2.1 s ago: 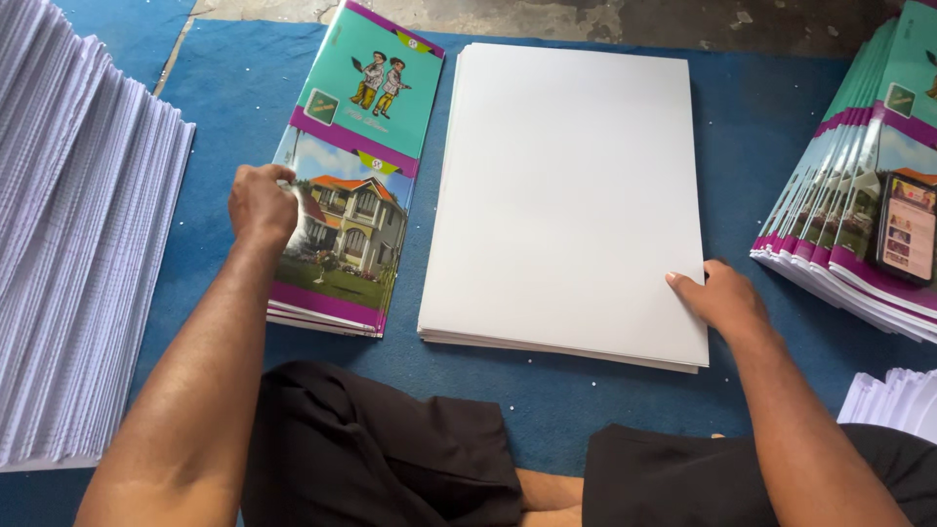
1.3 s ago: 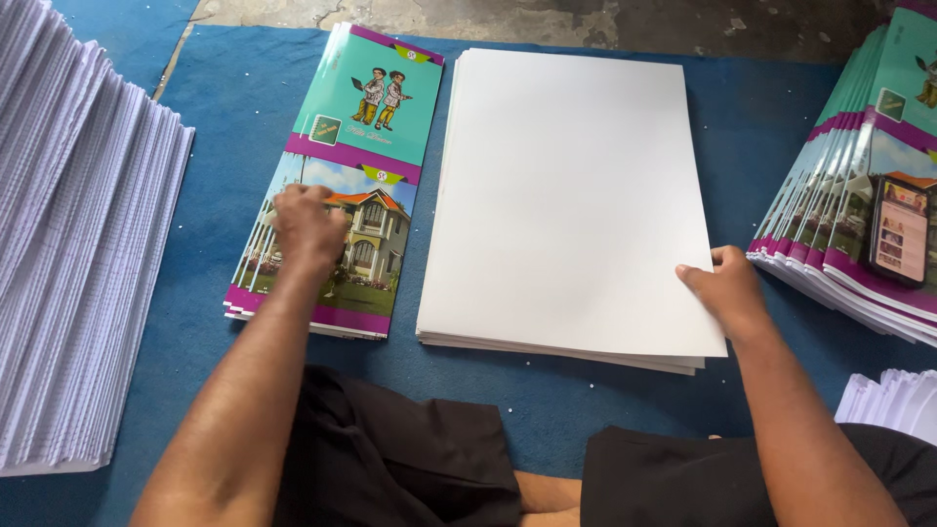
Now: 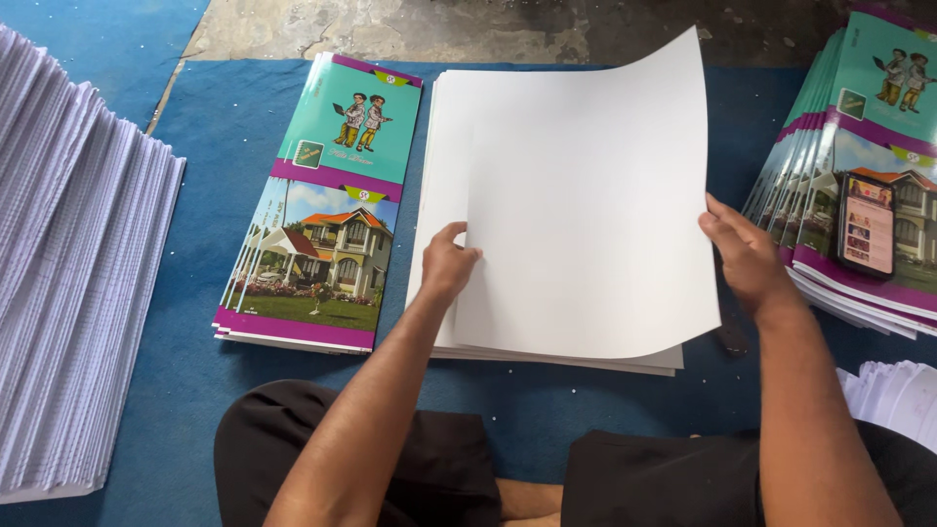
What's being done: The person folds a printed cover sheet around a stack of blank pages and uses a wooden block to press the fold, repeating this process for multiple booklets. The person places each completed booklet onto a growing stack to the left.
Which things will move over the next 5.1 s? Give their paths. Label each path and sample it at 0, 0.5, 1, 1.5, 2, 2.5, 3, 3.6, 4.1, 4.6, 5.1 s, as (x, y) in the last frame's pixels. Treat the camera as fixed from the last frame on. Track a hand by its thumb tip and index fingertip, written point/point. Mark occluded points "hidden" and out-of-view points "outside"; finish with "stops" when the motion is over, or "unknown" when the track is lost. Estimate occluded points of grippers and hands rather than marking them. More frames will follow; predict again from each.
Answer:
teal and purple printed cover sheet: (589, 209) (592, 211) (596, 206) (575, 187) (554, 184) (556, 190) (556, 197) stops
left hand: (478, 252)/(465, 225) (489, 255)/(476, 229) (497, 249)/(500, 235) (530, 211)/(519, 227) (513, 222)/(506, 228) (506, 232)/(493, 231) (487, 239)/(477, 228) (485, 236)/(478, 228) (503, 239)/(507, 236) (532, 240)/(531, 212) (533, 254)/(535, 219)
right hand: (704, 219)/(703, 202) (637, 232)/(648, 189) (582, 249)/(598, 205) (528, 272)/(535, 229) (539, 215)/(558, 172) (548, 209)/(581, 165) (543, 217)/(577, 171) (538, 219)/(571, 173) (533, 220)/(567, 173) (557, 206)/(565, 176) (551, 214)/(568, 179)

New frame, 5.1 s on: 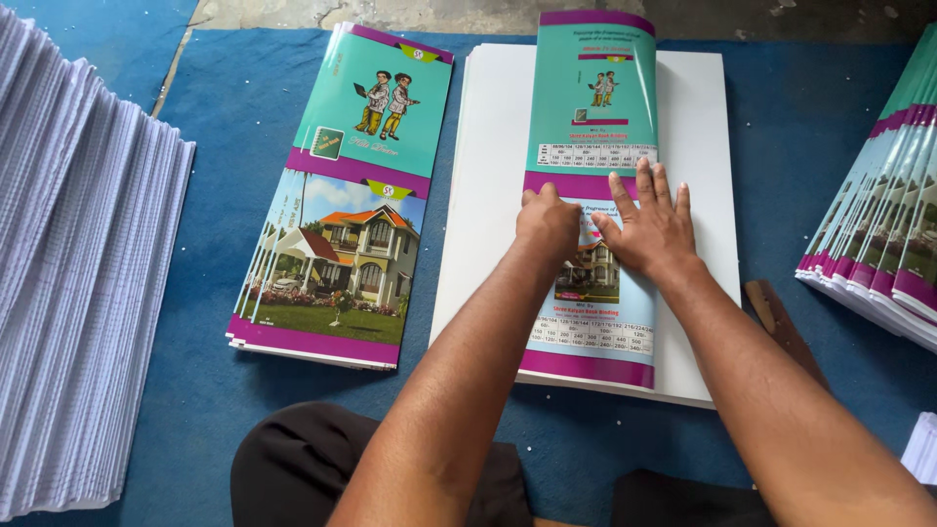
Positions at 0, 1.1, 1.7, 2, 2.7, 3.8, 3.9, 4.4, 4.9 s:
flat dark wooden block: (782, 328) (782, 328) (782, 328) (786, 331) (677, 252) (639, 175) (637, 164) (640, 113) (645, 68)
left hand: (572, 259)/(575, 220) (584, 285)/(566, 209) (567, 286)/(555, 204) (566, 287)/(555, 205) (570, 288)/(558, 207) (575, 288)/(560, 215) (575, 289)/(559, 214) (575, 285)/(561, 200) (574, 283)/(559, 198)
right hand: (594, 216)/(615, 174) (692, 219)/(701, 221) (758, 294)/(780, 284) (773, 332)/(794, 318) (679, 260)/(662, 223) (652, 184)/(631, 164) (651, 175)/(632, 152) (652, 128)/(641, 102) (653, 88)/(655, 58)

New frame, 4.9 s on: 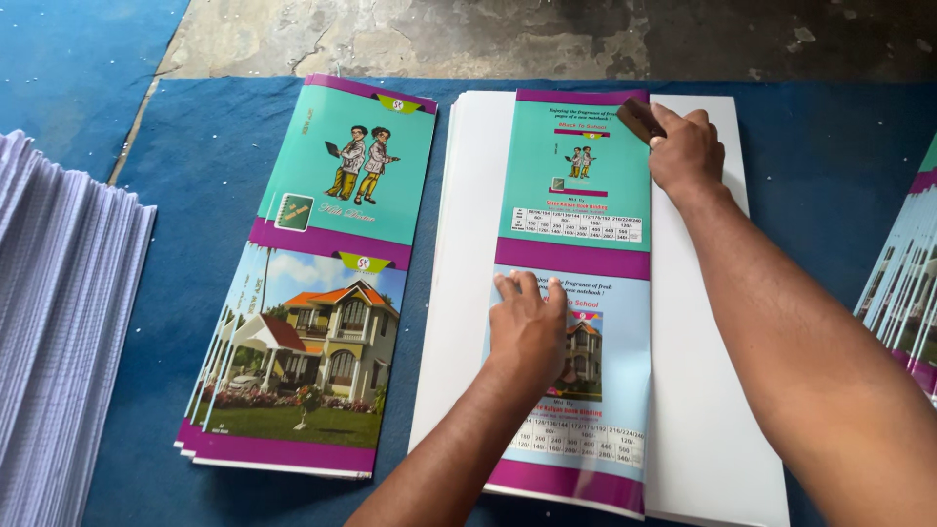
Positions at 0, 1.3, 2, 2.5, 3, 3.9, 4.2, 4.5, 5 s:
teal and purple printed cover sheet: (572, 271) (571, 274) (568, 270) (566, 265) (566, 270) (564, 272) (568, 278) (568, 285) (535, 282)
flat dark wooden block: (644, 124) (633, 183) (632, 270) (630, 344) (634, 425) (643, 494) (692, 439) (787, 416) (797, 428)
left hand: (570, 377)/(551, 277) (567, 379)/(549, 278) (562, 365)/(545, 279) (559, 352)/(542, 281) (563, 360)/(544, 281) (581, 353)/(581, 335) (627, 370)/(592, 328) (649, 395)/(602, 323) (606, 363)/(592, 313)
right hand: (655, 141)/(656, 108) (642, 192)/(632, 165) (644, 275)/(625, 245) (656, 346)/(619, 319) (661, 423)/(617, 394) (685, 479)/(624, 466) (707, 441)/(675, 407) (781, 409)/(773, 372) (786, 395)/(809, 357)

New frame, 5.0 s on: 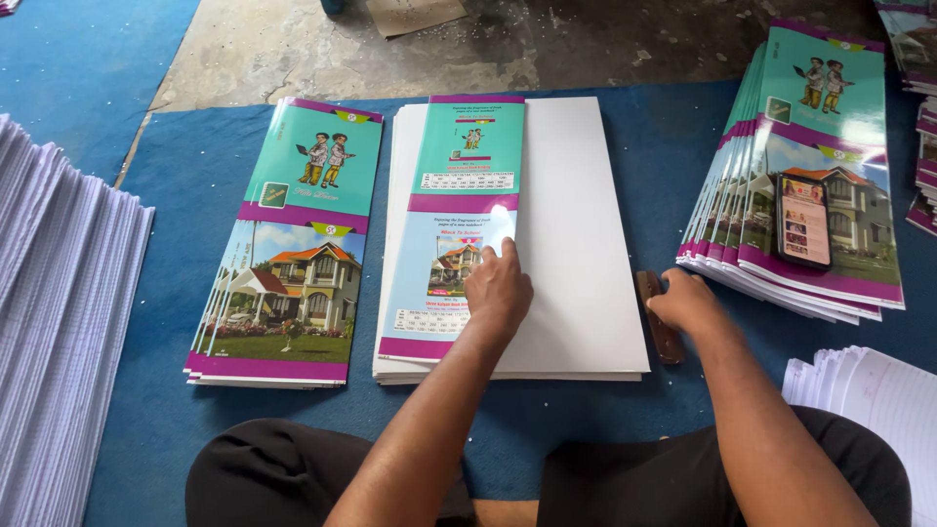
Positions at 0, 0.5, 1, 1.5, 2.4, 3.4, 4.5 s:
teal and purple printed cover sheet: (461, 220) (436, 196) (388, 162) (336, 194) (302, 230) (311, 225) (311, 225)
teal and purple printed cover sheet: (564, 234) (564, 234) (564, 234) (564, 234) (463, 228) (465, 220) (497, 236)
flat dark wooden block: (659, 318) (641, 294) stops
left hand: (517, 275)/(505, 241) (468, 248)/(469, 211) (381, 219)/(376, 177) (292, 222)/(290, 185) (229, 279)/(214, 252) (316, 244)/(302, 239) (441, 274)/(432, 247)
right hand: (653, 301)/(668, 275) (649, 291)/(642, 289) (637, 291)/(640, 287) (619, 302)/(639, 284) (598, 302)/(638, 274) (626, 261)/(624, 252) (639, 227)/(644, 208)

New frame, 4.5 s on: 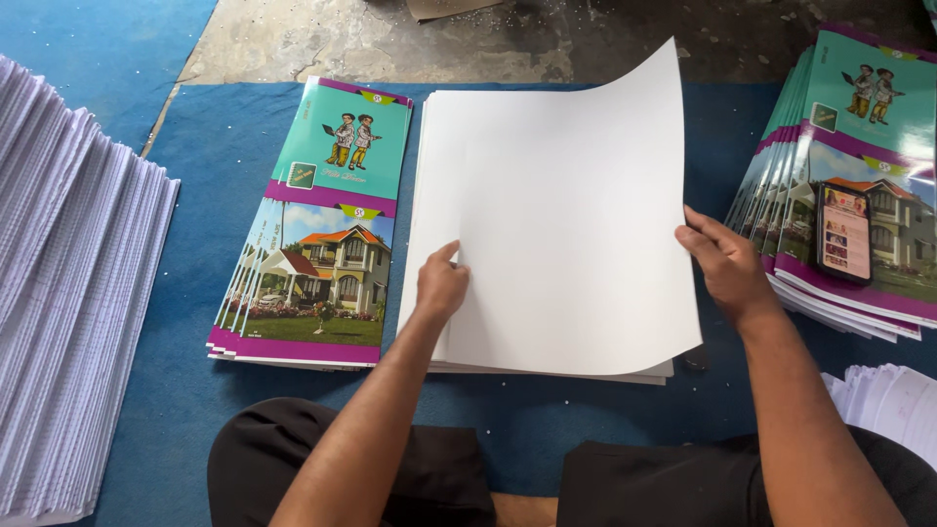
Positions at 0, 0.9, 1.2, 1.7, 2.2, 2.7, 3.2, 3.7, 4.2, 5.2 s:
teal and purple printed cover sheet: (564, 231) (571, 216) (566, 203) (547, 190) (528, 192) (527, 199) stops
left hand: (464, 268)/(454, 240) (482, 271)/(477, 270) (482, 267)/(480, 264) (503, 236)/(500, 250) (495, 242)/(497, 255) (490, 252)/(481, 248) (486, 256)/(472, 244) (484, 257)/(471, 246) (488, 260)/(469, 247) (508, 258)/(508, 243)
right hand: (678, 230)/(680, 212) (579, 271)/(565, 229) (562, 271)/(545, 232) (527, 276)/(518, 243) (535, 224)/(553, 179) (535, 231)/(558, 185) (530, 236)/(554, 189) (528, 238)/(553, 191) stops

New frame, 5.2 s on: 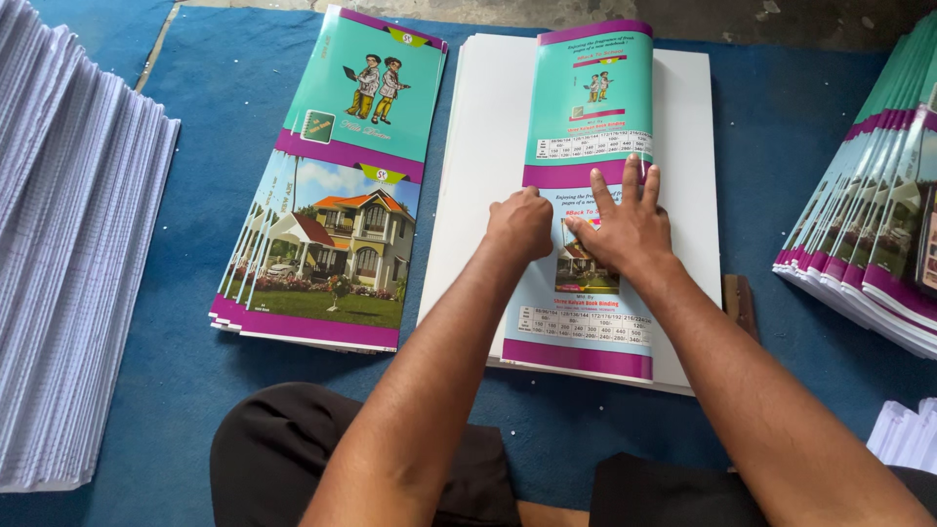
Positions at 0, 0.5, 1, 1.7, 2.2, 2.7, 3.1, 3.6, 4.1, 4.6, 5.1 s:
teal and purple printed cover sheet: (587, 189) (573, 187) (579, 185) (574, 183) (563, 184) (563, 185) (563, 185) (565, 185) (564, 186) stops
flat dark wooden block: (739, 306) (739, 306) (739, 306) (739, 306) (739, 306) (755, 312) (732, 220) (635, 243) (628, 193) (624, 133) (624, 83)
left hand: (543, 239)/(543, 222) (541, 257)/(557, 188) (541, 240)/(560, 191) (553, 262)/(552, 189) (536, 260)/(541, 189) stops
right hand: (566, 223)/(596, 172) (573, 203)/(595, 150) (574, 208)/(596, 160) (634, 196)/(641, 165) (727, 294)/(746, 264) (722, 311)/(734, 311) (716, 240)/(715, 218) (625, 262)/(599, 233) (626, 214)/(605, 192) (624, 164)/(607, 138) (624, 119)/(620, 93)

